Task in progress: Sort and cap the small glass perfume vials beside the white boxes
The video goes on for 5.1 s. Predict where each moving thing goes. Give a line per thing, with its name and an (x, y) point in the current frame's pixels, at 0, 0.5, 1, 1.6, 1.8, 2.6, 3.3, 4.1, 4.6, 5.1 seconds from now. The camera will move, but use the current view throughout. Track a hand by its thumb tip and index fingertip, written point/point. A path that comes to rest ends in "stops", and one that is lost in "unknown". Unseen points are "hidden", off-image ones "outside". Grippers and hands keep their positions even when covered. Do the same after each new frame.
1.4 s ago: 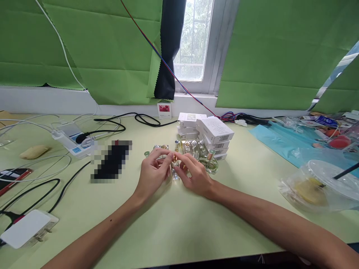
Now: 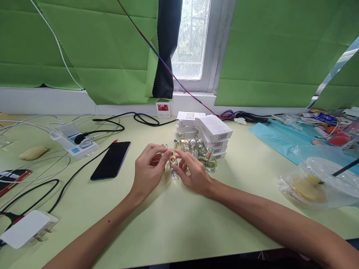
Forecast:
left hand: (170, 153)/(171, 155) (165, 147)/(166, 156) (166, 147)/(167, 160) (165, 147)/(164, 161) (164, 147)/(164, 161) (163, 147)/(163, 160) (170, 151)/(171, 155) (174, 154)/(172, 156) (173, 157)/(173, 157) (172, 157)/(172, 157)

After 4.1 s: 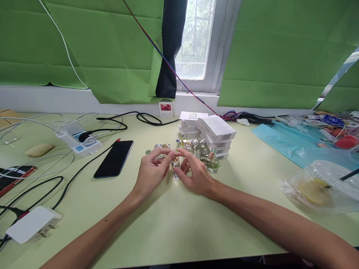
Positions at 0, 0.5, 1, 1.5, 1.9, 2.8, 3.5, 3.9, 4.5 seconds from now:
left hand: (177, 154)/(175, 155) (176, 156)/(176, 157) (175, 156)/(175, 157) (175, 156)/(175, 157) (175, 156)/(175, 157) (174, 156)/(174, 157) (173, 154)/(175, 157) (170, 151)/(170, 155) (164, 148)/(165, 152)

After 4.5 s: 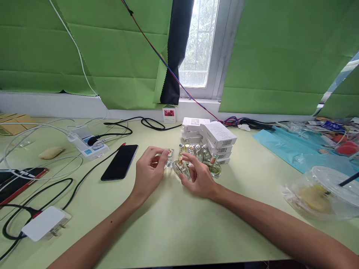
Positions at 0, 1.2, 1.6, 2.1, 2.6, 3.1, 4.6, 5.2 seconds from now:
shiny gold vial cap: hidden (160, 173) (160, 173) (160, 173) (160, 173) (160, 173) (163, 172) (168, 151)
left hand: (169, 152)/(169, 156) (161, 148)/(160, 154) (163, 151)/(161, 157) (163, 151)/(160, 159) (166, 160)/(156, 170) (164, 165)/(156, 171) (166, 172)/(158, 174) (167, 155)/(168, 148)
right hand: (181, 175)/(182, 154) (176, 180)/(182, 154) (173, 182)/(183, 153) (178, 180)/(183, 155) (174, 180)/(183, 154) (173, 179)/(182, 155) stops

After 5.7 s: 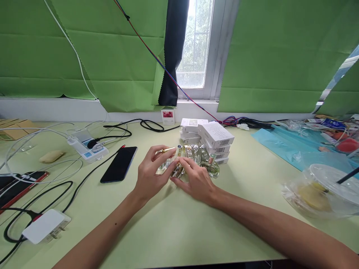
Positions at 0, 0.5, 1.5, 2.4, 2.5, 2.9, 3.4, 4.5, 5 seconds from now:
shiny gold vial cap: (168, 151) (170, 154) (164, 152) (171, 155) (172, 155) (173, 157) (174, 157) (165, 153) (168, 153)
left hand: (173, 159)/(177, 152) (175, 160)/(178, 154) (169, 157)/(170, 149) (174, 159)/(176, 152) (174, 159)/(176, 153) (175, 160)/(177, 154) (176, 161)/(177, 155) (164, 155)/(169, 148) (173, 159)/(173, 149)
right hand: (172, 177)/(175, 158) (172, 177)/(174, 159) (173, 177)/(172, 157) (173, 177)/(179, 150) stops

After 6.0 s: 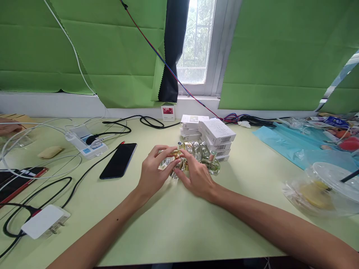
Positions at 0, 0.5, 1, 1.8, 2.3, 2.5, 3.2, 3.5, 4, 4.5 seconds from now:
shiny gold vial cap: (172, 153) (166, 150) (167, 150) (168, 150) (169, 150) (173, 151) stops
left hand: (177, 158)/(178, 150) (158, 150)/(170, 145) (157, 150)/(171, 147) (164, 152)/(174, 149) (162, 155)/(174, 148) (165, 158)/(176, 149) stops
right hand: (177, 169)/(180, 149) (179, 167)/(182, 149) (180, 166)/(183, 151) (177, 161)/(180, 149) (177, 160)/(179, 148) (177, 160)/(179, 148) (177, 159)/(179, 148) (178, 158)/(179, 149) (178, 158)/(179, 150) (181, 156)/(180, 152)

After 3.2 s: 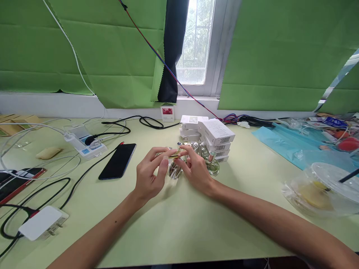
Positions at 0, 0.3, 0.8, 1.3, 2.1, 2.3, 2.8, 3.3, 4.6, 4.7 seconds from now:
left hand: (165, 159)/(175, 152) (165, 159)/(175, 152) (165, 159)/(175, 152) (164, 158)/(174, 151) (176, 163)/(180, 158) (178, 164)/(182, 157) (180, 167)/(183, 161) (180, 168)/(184, 163) (173, 171)/(174, 156) (173, 171)/(174, 156)
right hand: (177, 159)/(178, 149) (177, 159)/(179, 150) (177, 159)/(178, 151) (181, 156)/(180, 152) (183, 164)/(183, 158) (183, 164)/(183, 157) (183, 165)/(184, 154) (182, 167)/(182, 151) (177, 162)/(174, 154) (177, 162)/(175, 154)

